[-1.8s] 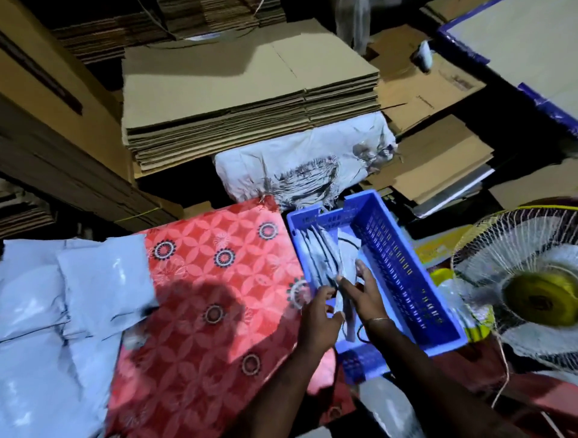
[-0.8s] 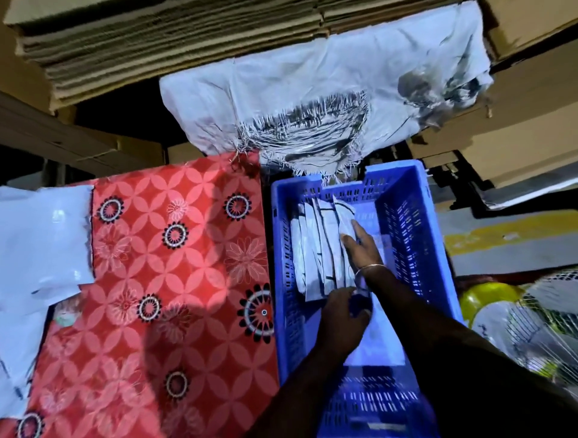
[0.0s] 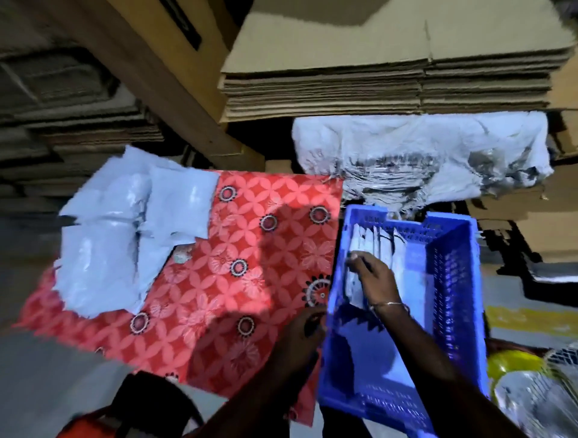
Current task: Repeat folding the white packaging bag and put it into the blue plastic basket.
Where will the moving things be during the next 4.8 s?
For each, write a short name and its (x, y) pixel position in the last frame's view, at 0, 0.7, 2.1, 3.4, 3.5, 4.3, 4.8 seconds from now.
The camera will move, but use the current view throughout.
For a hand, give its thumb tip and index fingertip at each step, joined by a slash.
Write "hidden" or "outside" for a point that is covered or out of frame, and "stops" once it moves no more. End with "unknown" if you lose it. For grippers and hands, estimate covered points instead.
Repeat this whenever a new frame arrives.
white packaging bag: (99, 266) (99, 266) (190, 293) (259, 295) (258, 295) (259, 294) (256, 298)
left hand: (326, 332)/(329, 314) (128, 336)/(129, 325) (124, 319)/(132, 313) (232, 288)/(237, 265) (233, 287)/(236, 264) (234, 287)/(237, 264) (213, 302)/(221, 274)
right hand: (350, 260)/(345, 262) (161, 300)/(166, 295) (184, 294)/(184, 296) (247, 290)/(253, 266) (248, 289)/(254, 265) (249, 288)/(255, 264) (261, 308)/(275, 281)

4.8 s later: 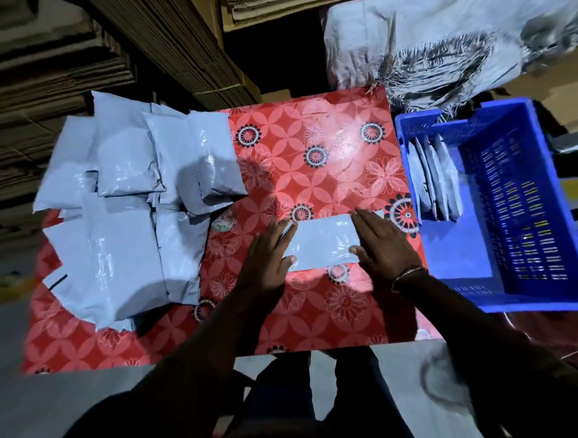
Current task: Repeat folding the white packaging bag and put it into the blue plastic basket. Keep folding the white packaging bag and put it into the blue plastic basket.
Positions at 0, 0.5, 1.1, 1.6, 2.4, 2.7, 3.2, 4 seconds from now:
white packaging bag: (329, 240) (331, 216) (340, 238) (339, 236) (345, 239) (346, 243) (354, 259) (484, 196)
left hand: (292, 257)/(292, 223) (288, 239)/(296, 227) (315, 225)/(309, 201) (318, 229)/(308, 206) (306, 242)/(295, 219) (302, 255)/(298, 216) (337, 263)/(333, 255) (481, 224)/(477, 200)
right hand: (354, 245)/(358, 213) (364, 212)/(369, 202) (338, 228)/(334, 204) (332, 231)/(331, 206) (365, 236)/(375, 204) (379, 230)/(387, 205) (362, 253)/(372, 236) (483, 198)/(483, 190)

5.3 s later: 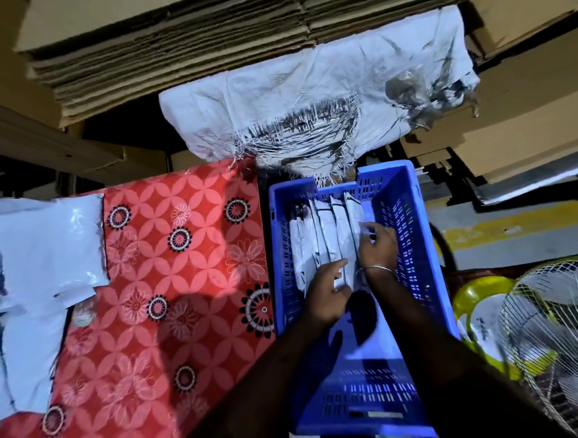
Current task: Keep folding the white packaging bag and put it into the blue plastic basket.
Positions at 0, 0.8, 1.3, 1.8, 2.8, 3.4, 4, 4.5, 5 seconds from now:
white packaging bag: outside outside outside outside outside (60, 408) (159, 328) (157, 327) (153, 327)
left hand: (344, 289)/(346, 264) outside outside outside outside outside (100, 336)/(105, 321) (122, 344)/(120, 314) (125, 343)/(119, 312)
right hand: (365, 239)/(362, 230) (45, 422)/(37, 429) outside outside outside (87, 367)/(92, 344) (190, 315)/(204, 292) (147, 333)/(155, 302) (154, 334)/(168, 297)

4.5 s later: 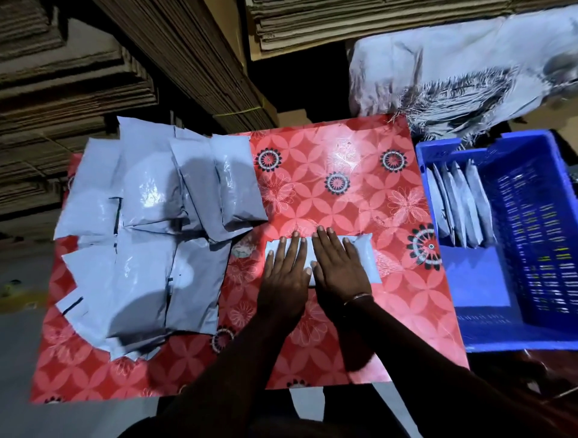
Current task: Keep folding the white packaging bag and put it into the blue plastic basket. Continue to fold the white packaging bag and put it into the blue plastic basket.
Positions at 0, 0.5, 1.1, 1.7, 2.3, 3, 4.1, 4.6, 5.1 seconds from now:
white packaging bag: (321, 260) (316, 259) (324, 262) (336, 248) (337, 248) (342, 247) (352, 295) (434, 280) (538, 214)
left hand: (303, 268)/(301, 242) (301, 269)/(294, 241) (295, 282)/(283, 252) (295, 279)/(293, 279) (322, 252)/(315, 226) (314, 258)/(296, 231) (335, 314)/(333, 304) (419, 308)/(422, 290) (545, 260)/(549, 243)
right hand: (318, 263)/(319, 236) (328, 263)/(339, 231) (363, 255)/(361, 238) (380, 276)/(382, 270) (334, 252)/(332, 225) (372, 249)/(385, 221) (359, 303)/(362, 307) (436, 270)/(442, 261) (529, 209)/(528, 200)

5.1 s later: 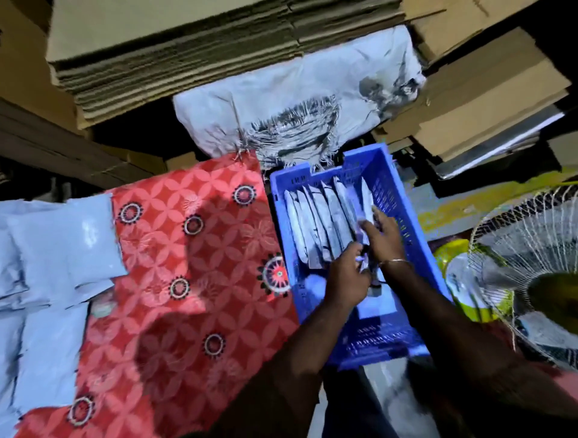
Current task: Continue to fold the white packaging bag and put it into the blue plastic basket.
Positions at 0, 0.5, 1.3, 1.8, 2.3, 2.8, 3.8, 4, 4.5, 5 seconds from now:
white packaging bag: (369, 226) (354, 213) (362, 217) stops
white packaging bag: outside outside outside outside outside outside (167, 313) (165, 314) (189, 304) (186, 303)
left hand: (370, 271)/(371, 255) (360, 243)/(364, 238) (311, 274)/(314, 259) (120, 388)/(118, 376) outside outside (124, 351)/(129, 321) (127, 329)/(127, 299) (160, 298)/(156, 273) (160, 295)/(155, 271)
right hand: (357, 223)/(366, 213) (350, 208)/(349, 199) (318, 200)/(313, 201) (125, 336)/(131, 334) outside outside (185, 304)/(217, 280) (174, 306)/(182, 285) (171, 294)/(177, 266) (177, 290)/(181, 262)

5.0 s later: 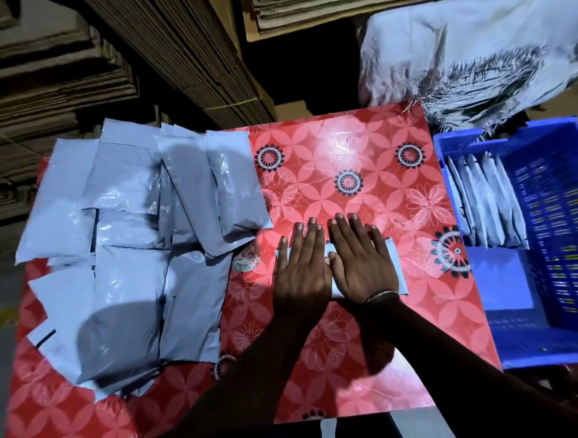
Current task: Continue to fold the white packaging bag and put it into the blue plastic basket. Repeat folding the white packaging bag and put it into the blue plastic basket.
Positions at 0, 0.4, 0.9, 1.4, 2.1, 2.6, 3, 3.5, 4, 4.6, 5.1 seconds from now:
white packaging bag: (340, 269) (340, 268) (339, 276) (345, 255) (340, 267) (340, 268) (341, 266) (339, 277) (352, 306) (447, 322) outside
left hand: (322, 256)/(315, 228) (323, 257)/(315, 227) (304, 280)/(298, 246) (300, 288)/(316, 267) (322, 264)/(313, 233) (321, 260)/(310, 231) (321, 259)/(312, 229) (324, 273)/(319, 242) (325, 324)/(313, 302) (426, 355)/(421, 339) outside
right hand: (337, 254)/(339, 222) (336, 253)/(339, 223) (372, 272)/(379, 239) (385, 262)/(390, 254) (339, 262)/(342, 234) (338, 259)/(342, 229) (338, 258)/(341, 228) (347, 271)/(358, 237) (400, 310)/(409, 280) (446, 324)/(464, 298) outside

